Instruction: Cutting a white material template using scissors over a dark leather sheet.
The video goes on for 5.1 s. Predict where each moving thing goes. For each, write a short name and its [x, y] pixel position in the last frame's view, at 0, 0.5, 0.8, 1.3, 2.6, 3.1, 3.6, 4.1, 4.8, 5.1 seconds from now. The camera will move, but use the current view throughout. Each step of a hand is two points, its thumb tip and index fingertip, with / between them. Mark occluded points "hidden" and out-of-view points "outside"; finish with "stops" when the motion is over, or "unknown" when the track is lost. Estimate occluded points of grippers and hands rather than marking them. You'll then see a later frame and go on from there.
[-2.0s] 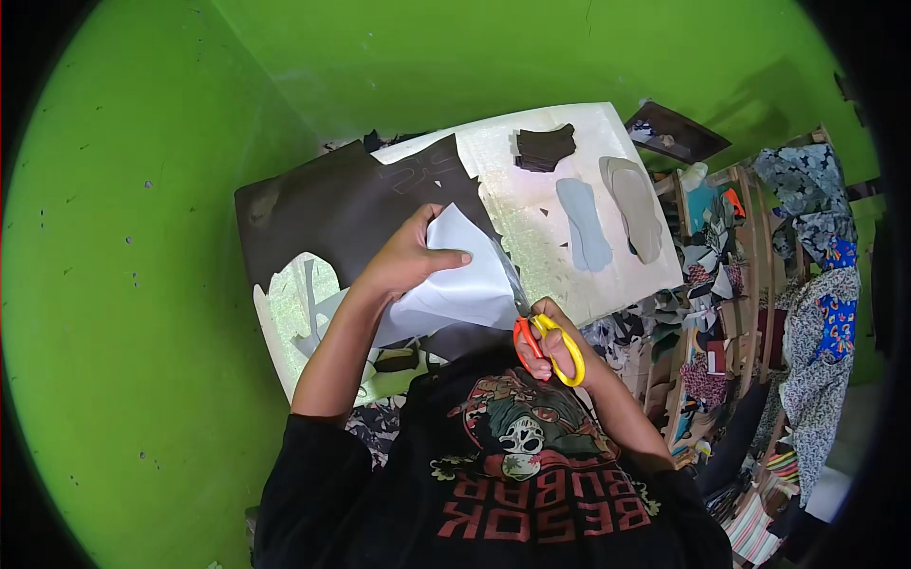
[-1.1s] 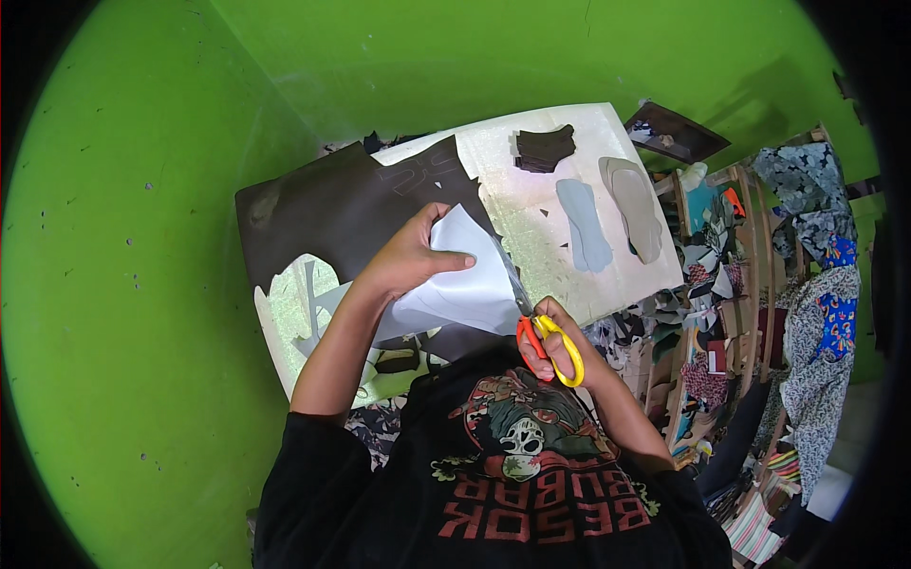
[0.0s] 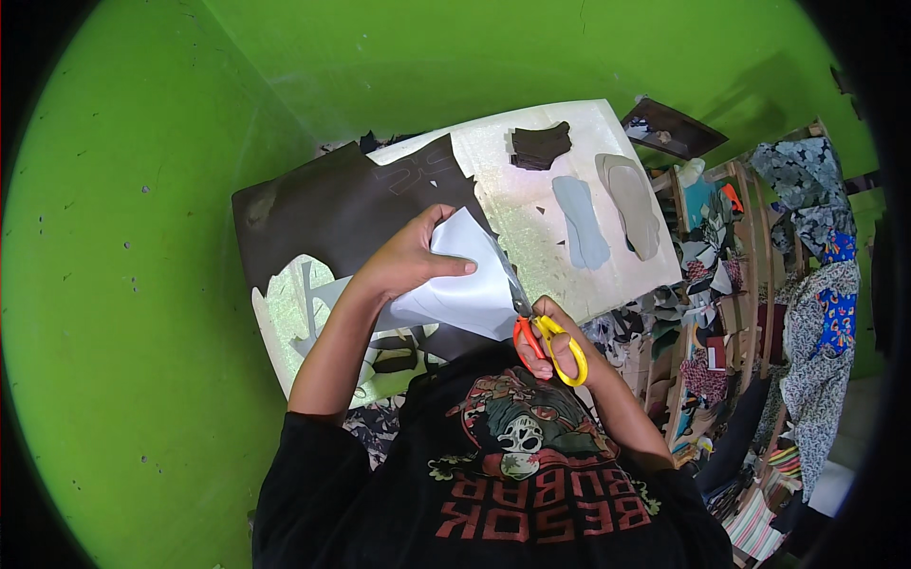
right hand: [546, 340]/[535, 329] [535, 339]/[531, 324] [557, 335]/[531, 325] [543, 333]/[531, 326] [532, 347]/[534, 324] [532, 349]/[533, 326] [531, 353]/[531, 326] stops

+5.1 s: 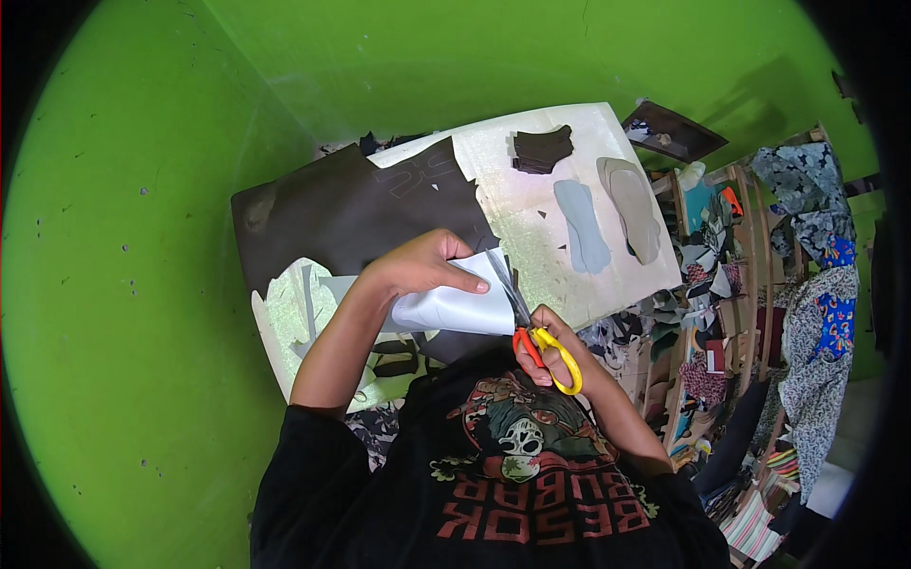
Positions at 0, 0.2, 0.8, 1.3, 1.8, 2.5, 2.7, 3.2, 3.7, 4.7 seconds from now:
scissors with red and yellow handles: [524, 320] [524, 321] [524, 320] [523, 317] [528, 314] [531, 314] [529, 316] [526, 313] [541, 299] [543, 197]
white-grey material sheet: [463, 304] [462, 305] [460, 304] [463, 307] [464, 305] [467, 307] [467, 311] [468, 312] [472, 307] [487, 235]
left hand: [485, 291]/[481, 288] [486, 293]/[481, 289] [484, 285]/[476, 290] [490, 287]/[480, 291] [495, 289]/[486, 294] [497, 285]/[488, 290] [495, 285]/[486, 290] [498, 289]/[490, 291] [490, 270]/[485, 276] [428, 272]/[459, 322]
right hand: [533, 364]/[536, 333] [531, 364]/[537, 337] [535, 366]/[536, 333] [533, 363]/[533, 331] [529, 351]/[545, 328] [535, 350]/[548, 330] [529, 353]/[545, 332] [526, 350]/[541, 330] [527, 331]/[549, 311] [517, 224]/[523, 193]

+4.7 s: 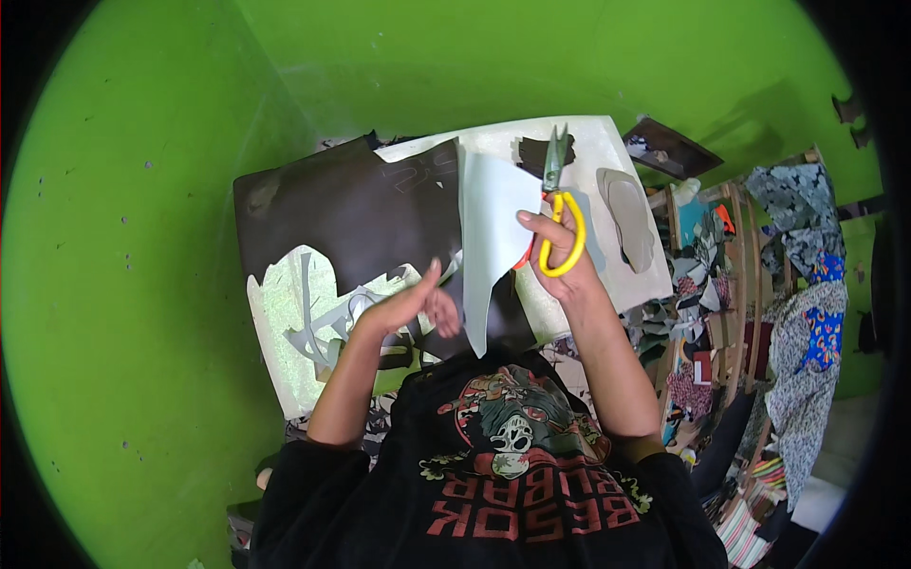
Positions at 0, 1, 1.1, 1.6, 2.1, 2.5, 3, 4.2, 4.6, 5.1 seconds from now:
scissors with red and yellow handles: [549, 195] [562, 203] [561, 201] [578, 212] [546, 279] [538, 298] [536, 297] [582, 299] [592, 297] [582, 185]
white-grey material sheet: [494, 228] [480, 250] [484, 251] [455, 257] [435, 229] [394, 188] [405, 184] [487, 170] [413, 154] [483, 209]
left hand: [433, 262]/[458, 315] [426, 307]/[431, 276] [390, 323]/[435, 277] [449, 301]/[441, 287] [426, 285]/[408, 265] [423, 249]/[408, 221] [451, 229]/[434, 211] [491, 252]/[484, 225] [450, 229]/[438, 201] [460, 303]/[461, 254]
right hand: [524, 218]/[530, 191] [542, 234]/[549, 203] [549, 235]/[551, 199] [568, 232]/[563, 212] [541, 293]/[538, 282] [535, 328]/[525, 295] [531, 325]/[523, 293] [619, 353]/[581, 303] [610, 340]/[583, 297] [564, 194]/[569, 187]

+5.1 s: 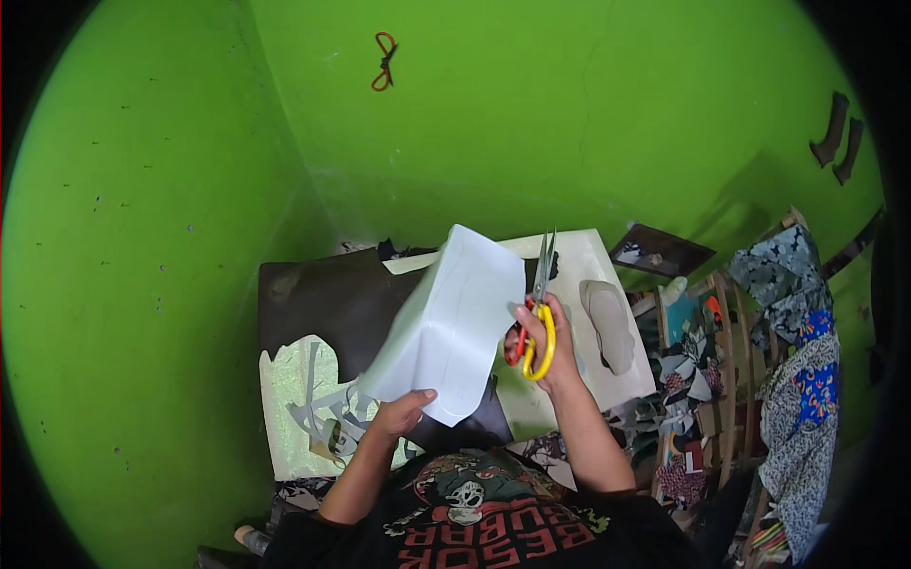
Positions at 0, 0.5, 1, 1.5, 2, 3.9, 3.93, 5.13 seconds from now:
scissors with red and yellow handles: [538, 302] [508, 306] [488, 327] [516, 327] [507, 357] [498, 366] stops
white-grey material sheet: [455, 321] [400, 316] [413, 303] [410, 342] [411, 327] [430, 331] [429, 330] [433, 323]
left hand: [432, 394]/[439, 357] [330, 385]/[376, 327] [432, 339]/[433, 326] [447, 362]/[449, 342] [434, 344]/[442, 337] [479, 335]/[485, 357] [480, 335]/[486, 358] [479, 326]/[482, 334]
right hand: [520, 310]/[529, 304] [478, 316]/[500, 303] [457, 349]/[475, 317] [480, 342]/[504, 316] [479, 377]/[490, 348] [523, 404]/[481, 364] [529, 400]/[482, 362] [510, 391]/[491, 356]

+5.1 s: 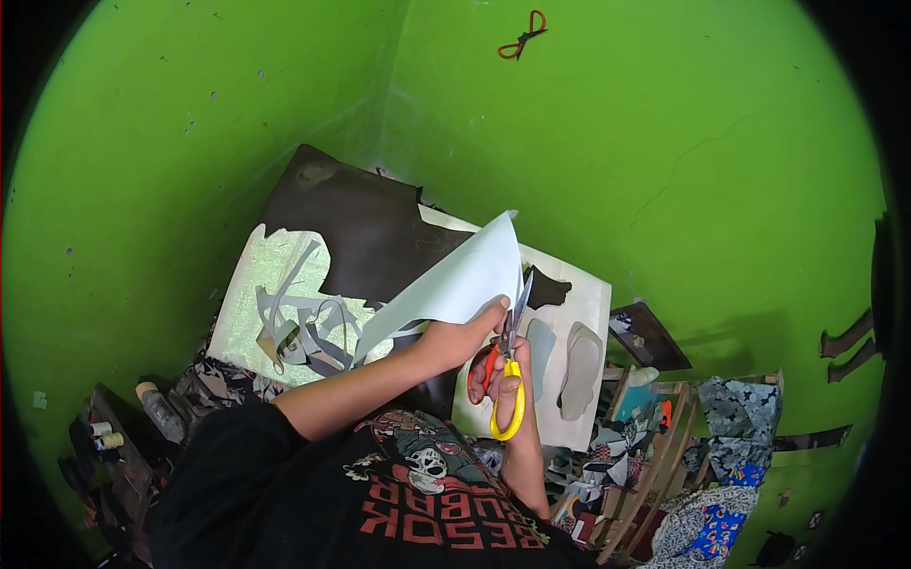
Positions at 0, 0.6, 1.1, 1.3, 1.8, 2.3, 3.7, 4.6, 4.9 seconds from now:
right hand: [513, 380]/[497, 340] [516, 382]/[491, 339] [520, 385]/[494, 344] [496, 371]/[496, 346] [495, 386]/[491, 347] [520, 391]/[492, 346] [516, 376]/[501, 347] [520, 379]/[494, 350] [531, 388]/[497, 343]

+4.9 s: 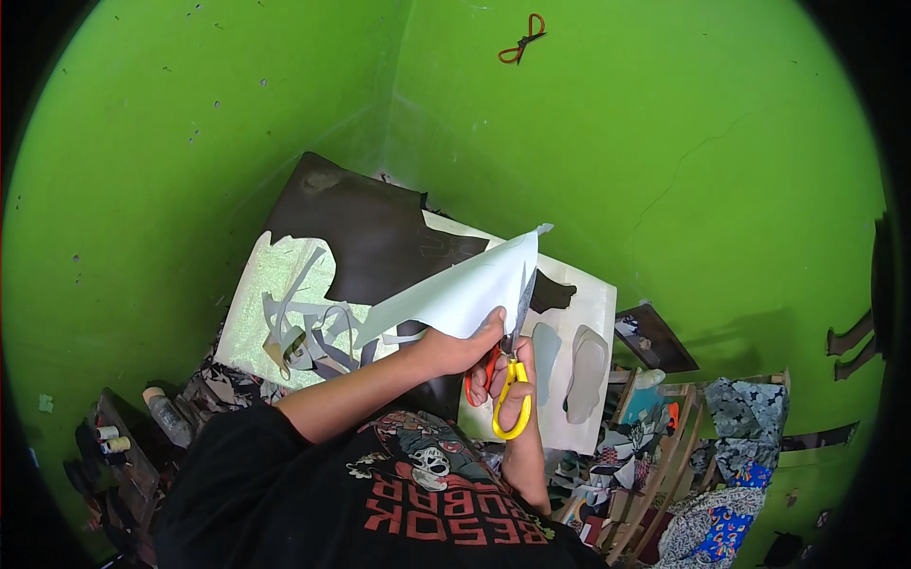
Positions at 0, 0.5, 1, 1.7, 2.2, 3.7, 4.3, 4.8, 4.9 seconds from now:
white-grey material sheet: [473, 292] [455, 281] [462, 280] [461, 280] [464, 281] [466, 281] [456, 258] [473, 269] [465, 258]
right hand: [532, 391]/[499, 347] [549, 397]/[501, 348] [521, 379]/[506, 351] [528, 390]/[509, 349] [509, 380]/[511, 354] [495, 386]/[514, 351] [490, 373]/[507, 348] [506, 374]/[502, 343] [505, 374]/[503, 342]

